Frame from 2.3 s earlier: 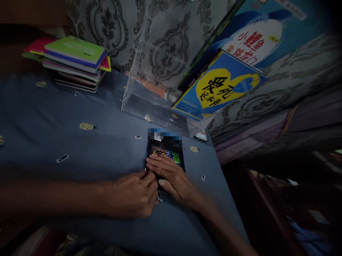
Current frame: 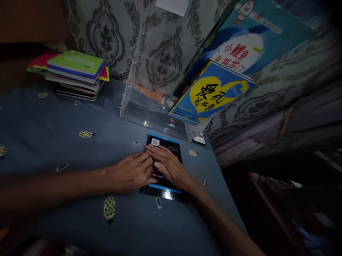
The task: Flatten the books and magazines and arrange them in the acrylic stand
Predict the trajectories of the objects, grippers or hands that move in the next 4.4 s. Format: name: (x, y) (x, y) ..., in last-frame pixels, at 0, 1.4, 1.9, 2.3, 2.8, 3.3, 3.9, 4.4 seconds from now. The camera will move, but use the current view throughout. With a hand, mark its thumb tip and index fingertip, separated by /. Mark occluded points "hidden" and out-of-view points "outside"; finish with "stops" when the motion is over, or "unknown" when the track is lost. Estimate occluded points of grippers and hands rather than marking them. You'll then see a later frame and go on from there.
left hand: (156, 180)/(151, 166) (154, 155)/(153, 149) (153, 151)/(156, 145) (154, 152)/(154, 144) (154, 151)/(155, 142) (162, 154)/(164, 143) (176, 155)/(179, 148) (178, 155)/(180, 151)
right hand: (152, 162)/(143, 151) (151, 145)/(146, 137) (153, 147)/(151, 137) (165, 152)/(163, 140) (172, 152)/(171, 141) (177, 158)/(176, 147) (180, 160)/(176, 149) (182, 191)/(178, 171)

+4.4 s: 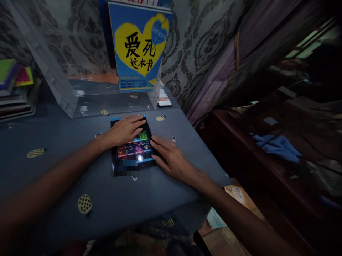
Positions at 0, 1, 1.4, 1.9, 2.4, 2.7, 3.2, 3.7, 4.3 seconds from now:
blue book with Earth cover: (132, 142) (130, 149) (130, 190) (146, 169) (133, 135) (135, 142) stops
left hand: (142, 128)/(147, 123) (145, 187)/(153, 150) (139, 225)/(157, 209) (123, 162)/(120, 160) (122, 101)/(123, 103) (115, 125)/(119, 122) (111, 128)/(116, 120) (112, 129)/(118, 123) (107, 132)/(118, 124)
right hand: (152, 156)/(146, 142) (152, 181)/(147, 158) (160, 222)/(146, 212) (158, 167)/(149, 163) (150, 135)/(154, 142) (152, 143)/(154, 142) (151, 141)/(147, 135) (132, 147)/(127, 138) (111, 153)/(106, 143)

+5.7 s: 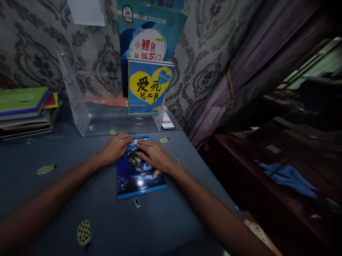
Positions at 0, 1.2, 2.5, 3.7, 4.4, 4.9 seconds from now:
left hand: (127, 143)/(135, 143) (147, 151)/(148, 143) (151, 161)/(156, 157) (161, 184)/(163, 171) (158, 192)/(165, 185) (153, 193)/(161, 189)
right hand: (137, 154)/(133, 146) (152, 142)/(143, 138) (154, 145)/(146, 142) (157, 155)/(148, 152) (165, 185)/(155, 173) (161, 186)/(152, 177)

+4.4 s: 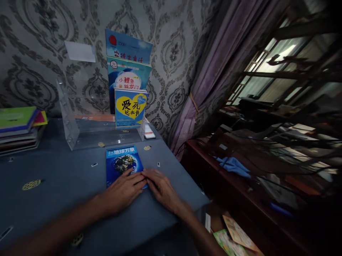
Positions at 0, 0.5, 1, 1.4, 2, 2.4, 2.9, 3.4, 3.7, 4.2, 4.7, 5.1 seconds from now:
blue book with Earth cover: (125, 167) (123, 168) (123, 171) (121, 171) (122, 169) (121, 166) (123, 166) (125, 167) (125, 168) (125, 169) (123, 169) (112, 169)
left hand: (143, 189)/(149, 183) (139, 190)/(146, 186) (114, 200)/(125, 191) (113, 206)/(123, 194) (104, 204)/(119, 198) (108, 209)/(115, 204) (110, 204)/(117, 196) (117, 198)/(123, 187) (124, 182)/(130, 171) (133, 164)/(135, 156) (140, 184)/(142, 177) (129, 178)/(126, 171)
right hand: (148, 181)/(140, 172) (145, 183)/(138, 177) (140, 191)/(136, 179) (140, 188)/(135, 178) (133, 200)/(124, 193) (110, 190)/(99, 184) (110, 158)/(102, 154) (129, 151)/(123, 146) (130, 149)/(124, 146) (131, 147)/(125, 144) (132, 147)/(126, 144) (131, 147)/(128, 146)

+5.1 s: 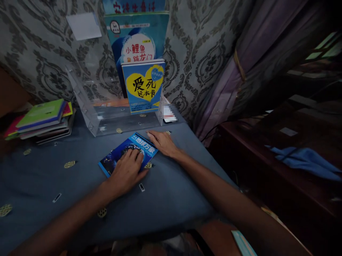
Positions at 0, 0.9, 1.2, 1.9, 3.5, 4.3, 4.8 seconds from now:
blue book with Earth cover: (128, 156) (128, 156) (130, 160) (132, 160) (137, 168) (140, 138) (147, 132)
left hand: (146, 166)/(143, 159) (144, 161)/(141, 159) (122, 158)/(123, 150) (132, 188)/(136, 177) unknown
right hand: (147, 134)/(145, 132) (148, 137)/(147, 138) (148, 149)/(148, 149) (144, 158)/(139, 154) (137, 156)/(141, 142) (157, 131)/(159, 110) (168, 127)/(162, 121)

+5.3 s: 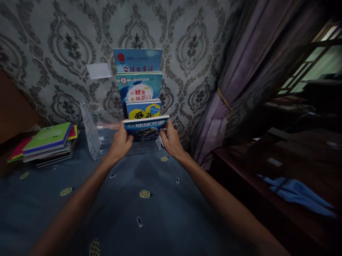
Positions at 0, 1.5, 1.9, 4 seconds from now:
blue book with Earth cover: (146, 130) (145, 133) (145, 134) (137, 136)
left hand: (129, 135)/(131, 123) (131, 132)/(129, 126) (132, 132)/(130, 125) (153, 146)/(161, 159)

